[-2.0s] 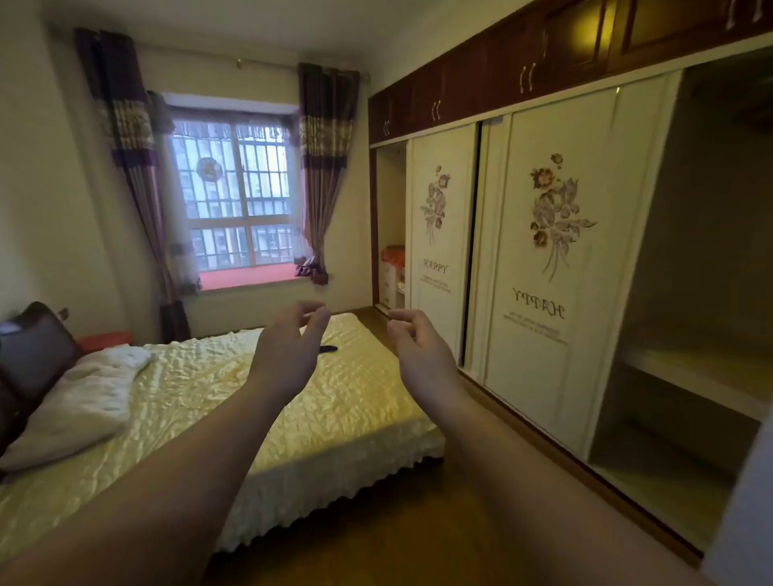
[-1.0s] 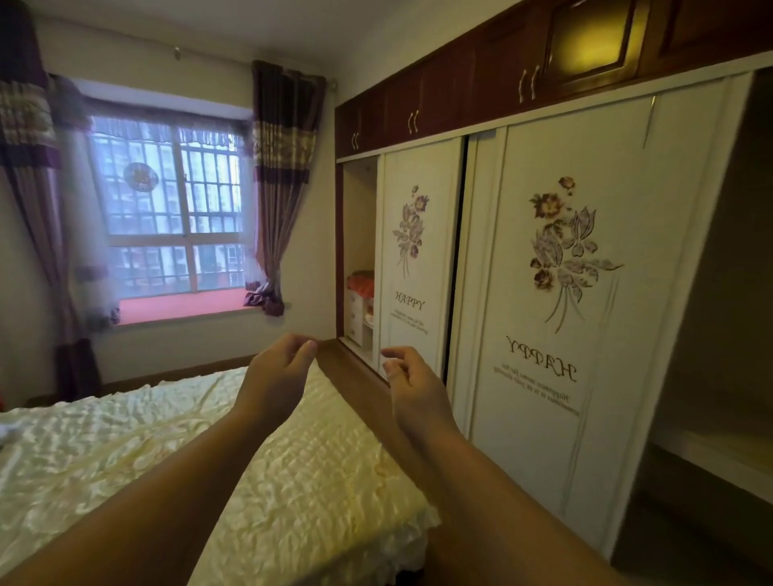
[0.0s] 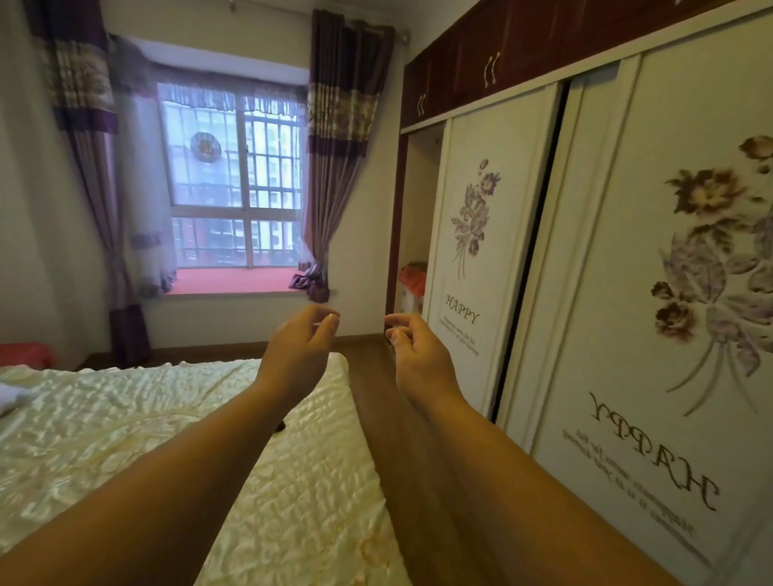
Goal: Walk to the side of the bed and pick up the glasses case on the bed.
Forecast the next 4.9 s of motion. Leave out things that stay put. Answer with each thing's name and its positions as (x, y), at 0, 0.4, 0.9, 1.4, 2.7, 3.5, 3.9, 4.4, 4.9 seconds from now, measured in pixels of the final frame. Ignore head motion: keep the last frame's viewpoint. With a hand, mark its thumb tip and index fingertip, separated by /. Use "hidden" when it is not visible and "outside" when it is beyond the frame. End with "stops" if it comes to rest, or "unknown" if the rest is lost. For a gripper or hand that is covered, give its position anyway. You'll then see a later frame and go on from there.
black and light blue soft glasses case (eye-mask shaped): (279, 426) (279, 426) (279, 426) (279, 426) (279, 426) (279, 426) (279, 426) (267, 423) (260, 410)
left hand: (332, 311)/(337, 312) (350, 284)/(351, 289) (360, 260)/(356, 263) (374, 259)/(368, 261) (266, 251)/(260, 261) (256, 340)/(252, 343) (244, 381)/(242, 385) (237, 405)/(233, 409) (238, 396)/(233, 401)
right hand: (396, 325)/(386, 318) (395, 298)/(390, 293) (391, 264)/(389, 260) (401, 259)/(394, 257) (286, 263)/(280, 264) (257, 341)/(250, 339) (260, 395)/(253, 395) (265, 422)/(265, 421) (257, 411)/(251, 410)

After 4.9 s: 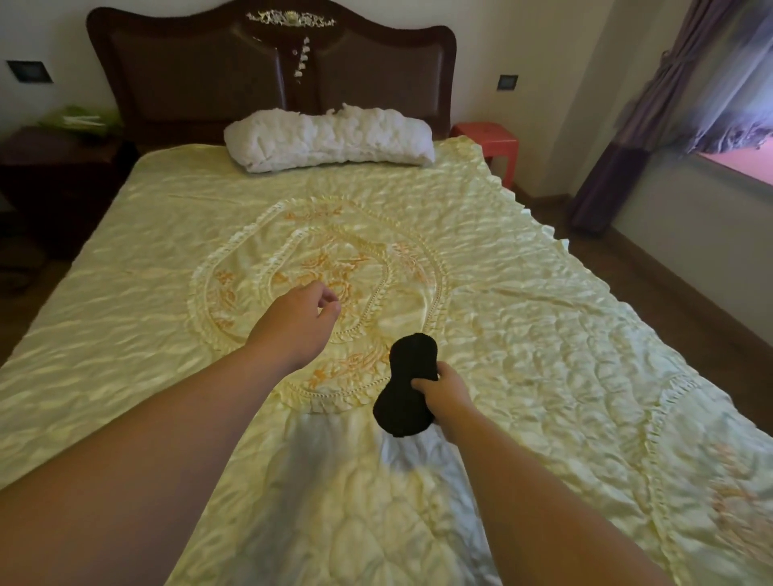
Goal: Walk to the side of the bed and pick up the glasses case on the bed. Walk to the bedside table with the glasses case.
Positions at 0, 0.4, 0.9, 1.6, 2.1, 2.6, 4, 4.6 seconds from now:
black and light blue soft glasses case (eye-mask shaped): (407, 385) (401, 318) (430, 167) outside outside hidden hidden hidden
left hand: (336, 297)/(337, 299) (356, 267)/(344, 273) (331, 123)/(333, 149) outside/(392, 32) outside unknown
right hand: (415, 382)/(420, 367) (407, 314)/(411, 296) (432, 189)/(424, 138) (416, 2)/outside outside unknown

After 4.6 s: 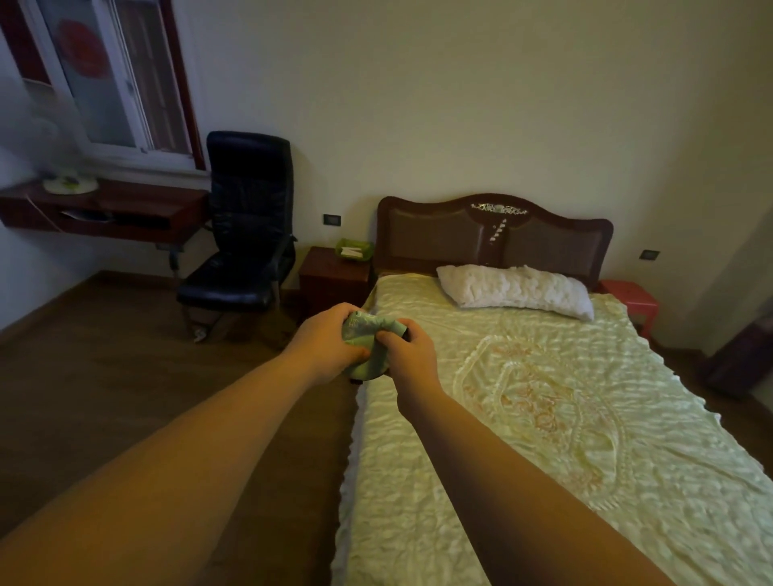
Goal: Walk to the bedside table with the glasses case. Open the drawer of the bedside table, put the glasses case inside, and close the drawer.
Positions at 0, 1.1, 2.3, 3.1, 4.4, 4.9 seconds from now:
black and light blue soft glasses case (eye-mask shaped): (371, 343) (320, 229) (327, 184) (329, 193) (338, 250) (345, 262)
left hand: (370, 350)/(368, 316) (303, 233)/(316, 218) (313, 186)/(320, 179) (319, 196)/(325, 192) (329, 254)/(335, 243) (331, 276)/(331, 276)
right hand: (380, 337)/(377, 331) (325, 234)/(324, 217) (329, 183)/(332, 180) (331, 192)/(331, 188) (343, 249)/(343, 246) (351, 263)/(351, 257)

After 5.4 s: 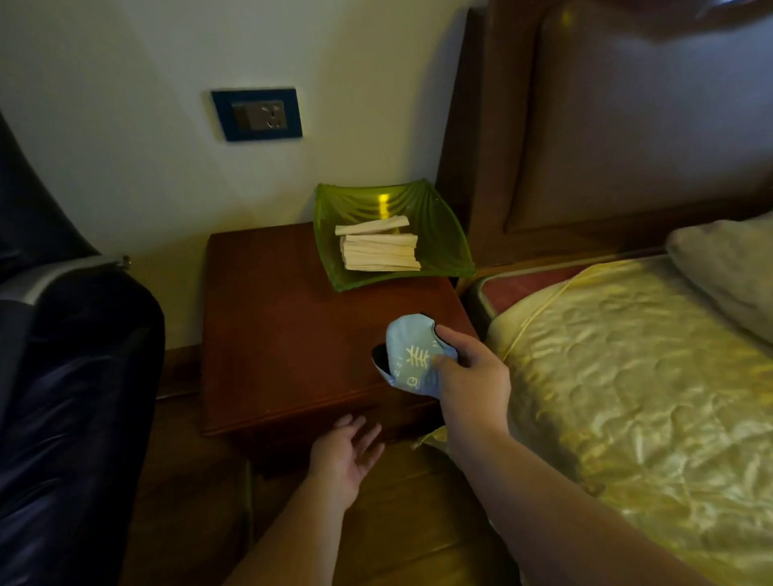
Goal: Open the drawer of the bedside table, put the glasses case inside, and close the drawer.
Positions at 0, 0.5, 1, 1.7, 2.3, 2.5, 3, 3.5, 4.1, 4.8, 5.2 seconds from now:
black and light blue soft glasses case (eye-mask shaped): (413, 355) (389, 363) (405, 384) (411, 412) (436, 423) (431, 424) (374, 463) (382, 442) (374, 440) stops
wooden bedside table drawer: (338, 428) (338, 423) (342, 428) (356, 500) (368, 512) stops
left hand: (358, 426)/(358, 417) (364, 412)/(363, 407) (350, 421)/(353, 415) (359, 520)/(371, 507) (454, 515)/(469, 516) (379, 419)/(400, 434) (367, 442)/(361, 407) (368, 446)/(378, 441) (362, 456)/(368, 448) (372, 526)/(370, 409) (363, 528)/(363, 407)
right hand: (444, 358)/(439, 325) (421, 358)/(414, 330) (432, 375)/(425, 347) (437, 403)/(428, 370) (463, 418)/(450, 379) (459, 422)/(448, 383) (415, 447)/(409, 426) (418, 432)/(414, 420) (456, 432)/(456, 415) (400, 475)/(408, 402) (387, 504)/(384, 399)

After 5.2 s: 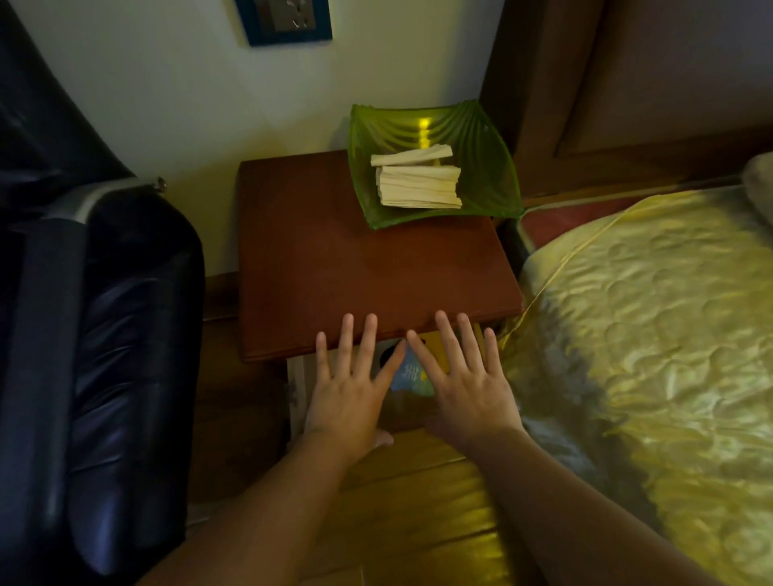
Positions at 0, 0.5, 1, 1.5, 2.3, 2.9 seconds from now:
wooden bedside table drawer: (399, 425) (395, 421) (393, 375) (395, 360) (390, 356) (387, 354)
left hand: (395, 438)/(396, 335) (380, 440)/(396, 341) (361, 380)/(384, 320) (365, 365)/(374, 291) (372, 369)/(378, 289) (371, 371)/(379, 288)
right hand: (417, 420)/(418, 327) (420, 408)/(414, 325) (430, 367)/(427, 314) (432, 356)/(426, 309) (438, 366)/(454, 343) (423, 357)/(447, 331)

